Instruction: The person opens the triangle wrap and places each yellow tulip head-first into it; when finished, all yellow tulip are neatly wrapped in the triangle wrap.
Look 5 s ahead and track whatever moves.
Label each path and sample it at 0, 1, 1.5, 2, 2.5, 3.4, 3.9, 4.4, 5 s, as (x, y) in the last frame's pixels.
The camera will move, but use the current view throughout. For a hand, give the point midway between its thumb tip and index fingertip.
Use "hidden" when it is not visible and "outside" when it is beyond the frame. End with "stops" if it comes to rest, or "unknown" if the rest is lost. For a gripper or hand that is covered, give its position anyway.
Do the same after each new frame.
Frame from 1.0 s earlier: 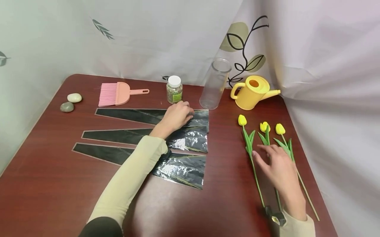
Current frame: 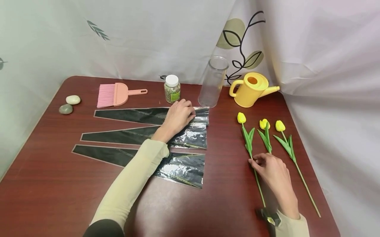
yellow tulip: (251, 157) (249, 142) (269, 124) (227, 119) (202, 121) (201, 120) (185, 118) (163, 118) (148, 121)
black and clear triangle wrap: (159, 116) (152, 118) (152, 119) (153, 119) (152, 119) (151, 120) (153, 119) stops
right hand: (251, 162) (252, 150) (260, 124) (222, 119) (209, 124) (236, 117) (225, 119) (203, 120) (219, 122)

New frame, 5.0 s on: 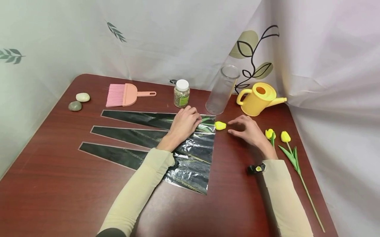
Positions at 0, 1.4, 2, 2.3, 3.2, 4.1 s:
left hand: (198, 121) (199, 121) (192, 157) (191, 157) (197, 150) (197, 150)
right hand: (227, 128) (248, 132) (282, 170) (280, 173) (279, 173) (281, 170)

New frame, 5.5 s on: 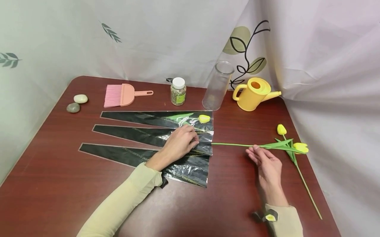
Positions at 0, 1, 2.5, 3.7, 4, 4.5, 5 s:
yellow tulip: (258, 146) (210, 146) (209, 148) (183, 144) (183, 144) (183, 144) (178, 143)
right hand: (254, 146) (216, 148) (237, 154) (226, 145) (229, 147) (225, 150) (220, 148)

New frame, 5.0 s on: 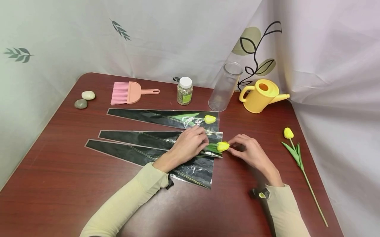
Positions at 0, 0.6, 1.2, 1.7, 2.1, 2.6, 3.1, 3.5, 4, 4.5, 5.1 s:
yellow tulip: (303, 170) (303, 170) (303, 170) (303, 170) (306, 172) (306, 171) (298, 166) (299, 166) (260, 171) (224, 170) (225, 172)
black and clear triangle wrap: (157, 160) (157, 160) (158, 159) (158, 162) (163, 165) (164, 165) (164, 164) (163, 163) (165, 163) stops
left hand: (205, 145) (207, 144) (200, 169) (198, 175) (203, 176) (205, 173) (206, 172) (206, 169) (209, 168) stops
right hand: (226, 149) (219, 148) (287, 153) (313, 171) (308, 175) (308, 175) (298, 169) (292, 168) (251, 172) (224, 174) (262, 177)

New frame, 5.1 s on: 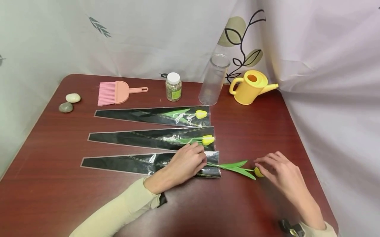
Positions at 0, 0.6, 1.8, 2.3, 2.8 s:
yellow tulip: (217, 166) (217, 166) (189, 165) stops
right hand: (254, 168) (250, 175) (220, 169) (236, 171) (235, 170)

